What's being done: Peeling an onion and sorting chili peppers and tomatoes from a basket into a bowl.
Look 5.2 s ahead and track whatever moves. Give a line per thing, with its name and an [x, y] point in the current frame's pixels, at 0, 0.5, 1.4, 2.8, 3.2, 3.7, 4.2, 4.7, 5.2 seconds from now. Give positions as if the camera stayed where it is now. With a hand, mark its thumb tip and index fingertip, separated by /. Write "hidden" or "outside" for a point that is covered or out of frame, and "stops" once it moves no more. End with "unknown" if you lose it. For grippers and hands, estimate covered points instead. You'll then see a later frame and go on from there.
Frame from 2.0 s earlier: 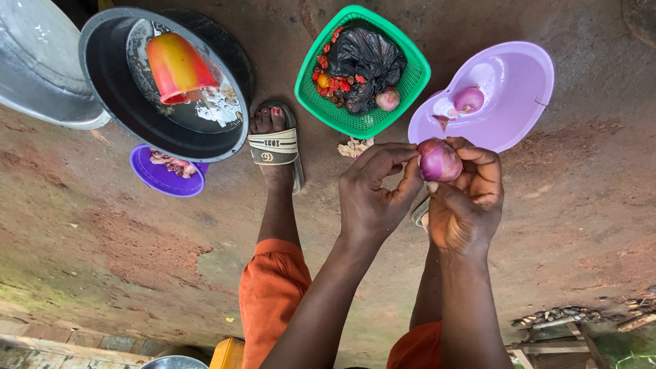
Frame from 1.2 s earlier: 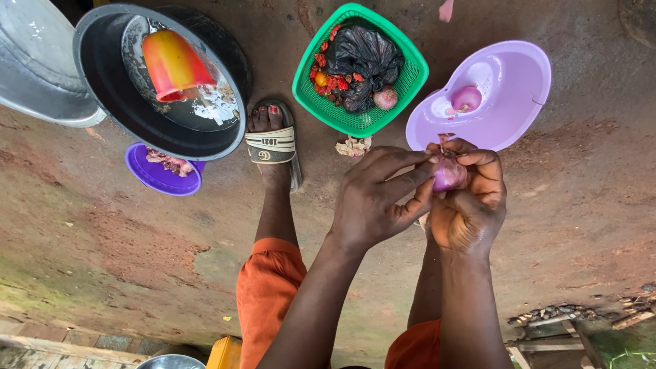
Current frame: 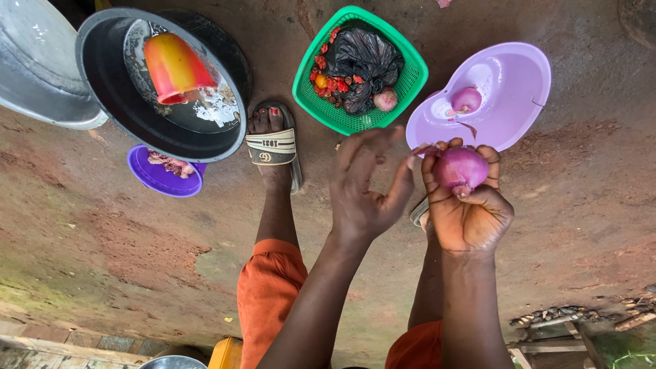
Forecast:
large red onion: [460, 169] [449, 169] [446, 169] [461, 173] [456, 166] [468, 170] [454, 159] [448, 156] [455, 166]
curled pink onion peel: hidden hidden [419, 157] [406, 18] stops
papery onion peel: hidden hidden hidden hidden hidden [428, 167] [403, 171] [397, 168] [408, 161]
left hand: [410, 157]/[400, 131] [429, 175]/[423, 156] [408, 159]/[404, 153] [432, 173]/[430, 141] [428, 169]/[429, 160] [414, 160]/[414, 150] [432, 176]/[426, 140] [420, 162]/[419, 149] [408, 158]/[406, 146]
right hand: [463, 195]/[486, 149] [444, 195]/[479, 158] [469, 177]/[471, 146] [495, 183]/[483, 150] [483, 176]/[470, 142] [501, 174]/[469, 133] [489, 165]/[473, 143] [479, 162]/[472, 134] [492, 161]/[459, 133]

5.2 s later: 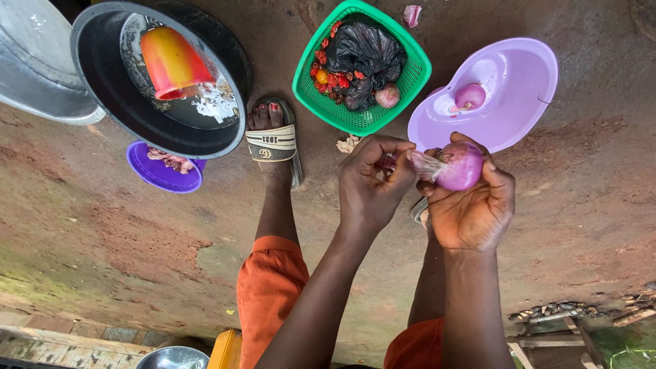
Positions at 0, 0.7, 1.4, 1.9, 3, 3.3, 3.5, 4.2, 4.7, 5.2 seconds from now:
large red onion: [458, 167] [456, 165] [453, 170] [452, 170] [439, 175] [438, 172] [446, 170] [417, 196] [427, 177] [460, 129]
papery onion peel: [410, 163] [371, 78] stops
left hand: [410, 159]/[408, 146] [435, 179]/[434, 156] [430, 183]/[430, 162] [430, 182]/[430, 164] [411, 170]/[405, 161] [404, 158]/[398, 155] [420, 162]/[407, 134] [420, 161]/[405, 179] [430, 184]/[397, 179] [373, 164]/[360, 176]
right hand: [496, 162]/[462, 133] [463, 189]/[474, 145] [446, 202]/[461, 167] [442, 197]/[458, 168] [448, 202]/[466, 174] [440, 186]/[459, 153] [461, 176]/[462, 147] [444, 164]/[421, 163] [467, 153]/[446, 147] [462, 107]/[471, 117]

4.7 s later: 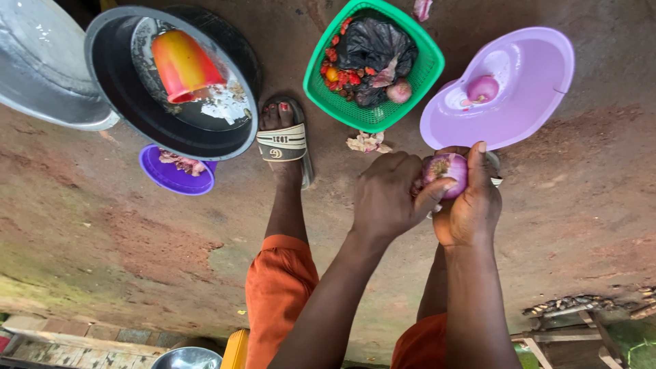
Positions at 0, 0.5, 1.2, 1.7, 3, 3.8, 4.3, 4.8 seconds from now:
large red onion: [445, 174] [471, 124] [507, 97] stops
small red onion: [399, 91] [399, 91] [413, 130] [428, 170] [462, 165] [470, 170] [477, 162] [480, 162]
left hand: [454, 182]/[419, 178] [391, 163]/[377, 175] [395, 203]/[364, 170] [415, 163]/[420, 137] [441, 189]/[441, 161] [448, 166]/[450, 155] [411, 150]/[431, 119] [456, 177]/[463, 144]
right hand: [490, 150]/[467, 143] [478, 101]/[488, 111] [391, 158]/[395, 145] [454, 175]/[442, 146] [462, 170]/[463, 151] [485, 172]/[471, 141] [485, 176]/[486, 135] [488, 173]/[486, 137]

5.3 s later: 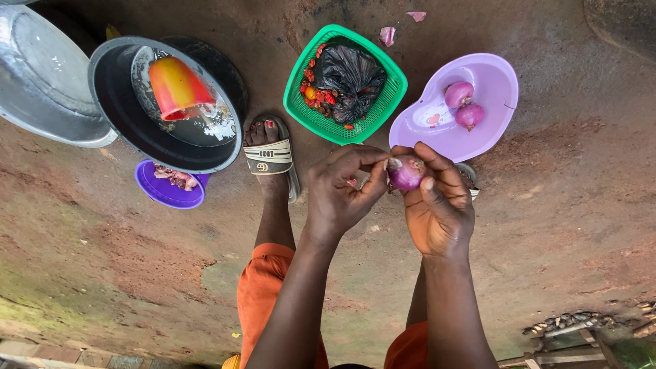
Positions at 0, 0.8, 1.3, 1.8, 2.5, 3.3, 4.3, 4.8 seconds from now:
small red onion: [407, 172] [396, 173] [441, 169] [439, 178] [293, 182] [201, 184] stops
left hand: [384, 164]/[384, 155] [391, 190]/[388, 151] [411, 176]/[418, 159] [330, 183]/[326, 166] [296, 175]/[305, 160] [258, 173]/[270, 159] [304, 167]/[309, 156] [300, 169]/[305, 158]
right hand: [426, 180]/[420, 146] [416, 167]/[409, 153] [457, 161]/[453, 150] [457, 166]/[454, 156] [345, 175]/[343, 160] [387, 120]/[388, 117] [366, 146]/[365, 130] [361, 109]/[364, 103]

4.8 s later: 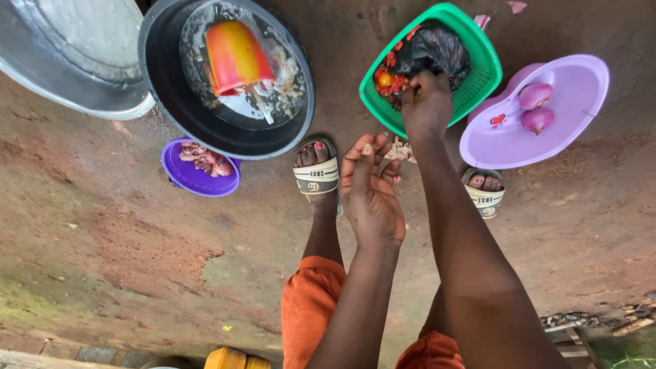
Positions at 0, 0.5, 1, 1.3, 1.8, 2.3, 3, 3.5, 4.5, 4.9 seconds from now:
red chili pepper: [439, 131] [438, 141] [436, 151] [455, 135] [487, 130] stops
red chili pepper: hidden hidden hidden hidden hidden [409, 117] [426, 159] [454, 143] [466, 131] [466, 131]
left hand: [365, 152]/[368, 140] [368, 148]/[370, 137] [414, 157]/[410, 152] [398, 155]/[405, 153] [372, 159]/[365, 147] [393, 160]/[387, 141] [418, 159]/[413, 151] [368, 157]/[372, 152] [359, 162]/[355, 147] [369, 159]/[373, 145]
right hand: [408, 91]/[415, 83] [406, 93]/[411, 83] [420, 157]/[429, 150] [458, 140]/[462, 132] [398, 93]/[397, 81] [417, 124]/[423, 116] [422, 159]/[422, 149] [467, 149]/[462, 130] [410, 36]/[424, 24] [441, 84]/[434, 79]

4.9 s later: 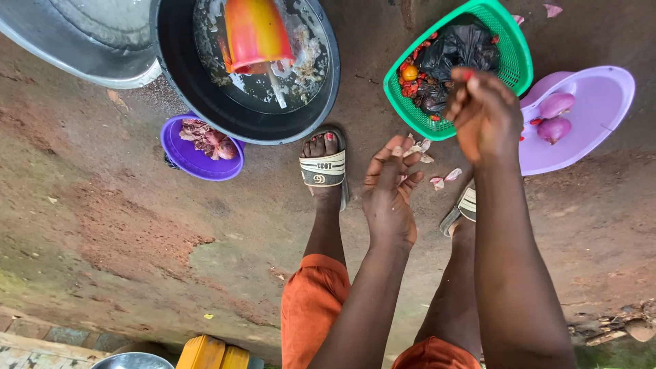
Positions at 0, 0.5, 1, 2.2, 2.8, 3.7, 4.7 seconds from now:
red chili pepper: [466, 75] [452, 152] [512, 125] stops
left hand: [392, 153]/[396, 140] [443, 163]/[443, 149] [413, 155]/[416, 142] [427, 160]/[425, 146] [418, 161]/[419, 158] [380, 159]/[365, 143] [418, 163]/[418, 162]
right hand: [475, 81]/[467, 75] [462, 149]/[454, 153] [511, 129]/[512, 122] [438, 163]/[438, 141] [430, 159]/[430, 147] [420, 50]/[429, 46] [433, 161]/[441, 147]

